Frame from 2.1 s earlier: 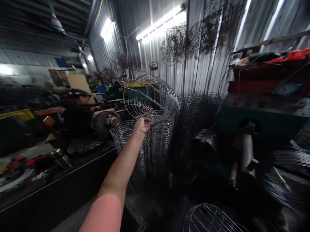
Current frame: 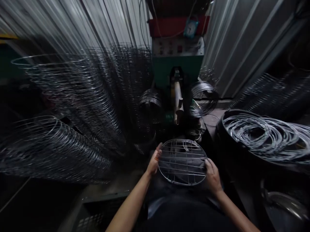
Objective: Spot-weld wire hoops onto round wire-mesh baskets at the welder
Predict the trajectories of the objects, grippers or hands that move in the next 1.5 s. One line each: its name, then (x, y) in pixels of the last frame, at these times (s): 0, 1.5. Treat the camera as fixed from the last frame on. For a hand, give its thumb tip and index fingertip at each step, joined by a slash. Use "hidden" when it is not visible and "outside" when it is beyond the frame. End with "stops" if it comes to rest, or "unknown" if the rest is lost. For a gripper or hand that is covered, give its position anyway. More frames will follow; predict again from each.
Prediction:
round wire-mesh basket: (183, 162) (179, 171)
left hand: (160, 150)/(162, 144) (163, 158)/(158, 152)

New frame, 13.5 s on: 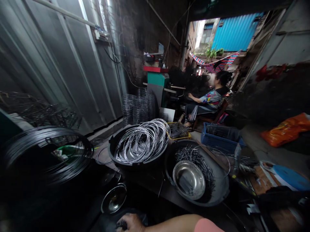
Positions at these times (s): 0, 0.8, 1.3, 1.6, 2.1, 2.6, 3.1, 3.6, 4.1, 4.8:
bunch of short wire pieces: (122, 225) (122, 225) (125, 221) (98, 223) outside outside outside outside outside (100, 221)
right hand: outside/(115, 227) (117, 231)/(115, 224) (118, 226)/(120, 224) outside outside outside outside outside outside (94, 222)/(95, 215)

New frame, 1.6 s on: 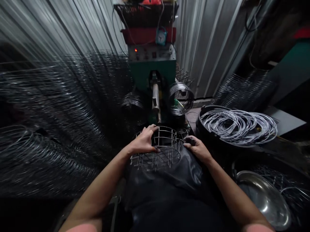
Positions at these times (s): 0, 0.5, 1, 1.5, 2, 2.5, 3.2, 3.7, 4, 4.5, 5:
round wire-mesh basket: (157, 148) (161, 142) (155, 139) (155, 136) (156, 134) (156, 130) (154, 127) (154, 124) (157, 133) (156, 137) (160, 138)
bunch of short wire pieces: (189, 141) (171, 141) (163, 140) (162, 137) (161, 133) (163, 128) (179, 145) (177, 145) (176, 144) (173, 144) (165, 141)
left hand: (159, 152)/(160, 129) (162, 149)/(161, 129) (157, 144)/(155, 127) (157, 142)/(154, 126) (157, 136)/(154, 123) (156, 132)/(153, 119) (152, 134)/(146, 116) (147, 133)/(139, 121) (152, 143)/(145, 128) (154, 145)/(151, 129) (157, 145)/(154, 129)
right hand: (184, 144)/(183, 141) (167, 141)/(166, 143) (160, 143)/(157, 140) (161, 139)/(158, 139) (160, 134)/(158, 134) (161, 129)/(159, 126) (178, 142)/(178, 141) unknown

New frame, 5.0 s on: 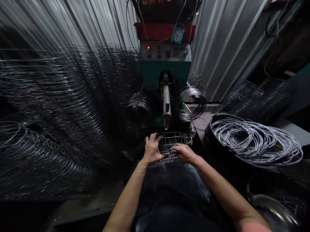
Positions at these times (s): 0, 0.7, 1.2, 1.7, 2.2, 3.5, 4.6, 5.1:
round wire-mesh basket: (168, 148) (166, 143) (167, 140) (165, 133) (164, 132) (163, 145) (168, 143) (167, 140)
bunch of short wire pieces: (174, 151) (171, 146) (170, 141) (182, 143) (192, 158) (172, 150) (171, 146) (170, 141)
left hand: (164, 155)/(162, 137) (164, 148)/(162, 134) (164, 143)/(162, 130) (163, 137)/(160, 124) (158, 140)/(152, 121) (158, 154)/(151, 137) (162, 151)/(160, 133) (164, 146)/(161, 130)
right hand: (174, 154)/(168, 151) (172, 148)/(167, 147) (171, 142)/(167, 141) (176, 143)/(177, 140) (190, 153)/(190, 152) (171, 155)/(167, 156) (173, 150)/(165, 147) (172, 144)/(166, 142)

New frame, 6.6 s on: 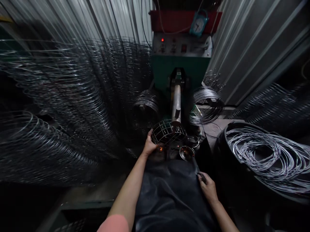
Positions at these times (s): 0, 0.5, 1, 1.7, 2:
round wire-mesh basket: (169, 143) (168, 154) (169, 154) (170, 150) (169, 147)
bunch of short wire pieces: (201, 177) (177, 159) (177, 152) (175, 154) (175, 150)
right hand: (198, 174)/(198, 171) (174, 162)/(172, 164) (175, 154)/(173, 155) (175, 157)/(169, 153) (174, 152)/(169, 149)

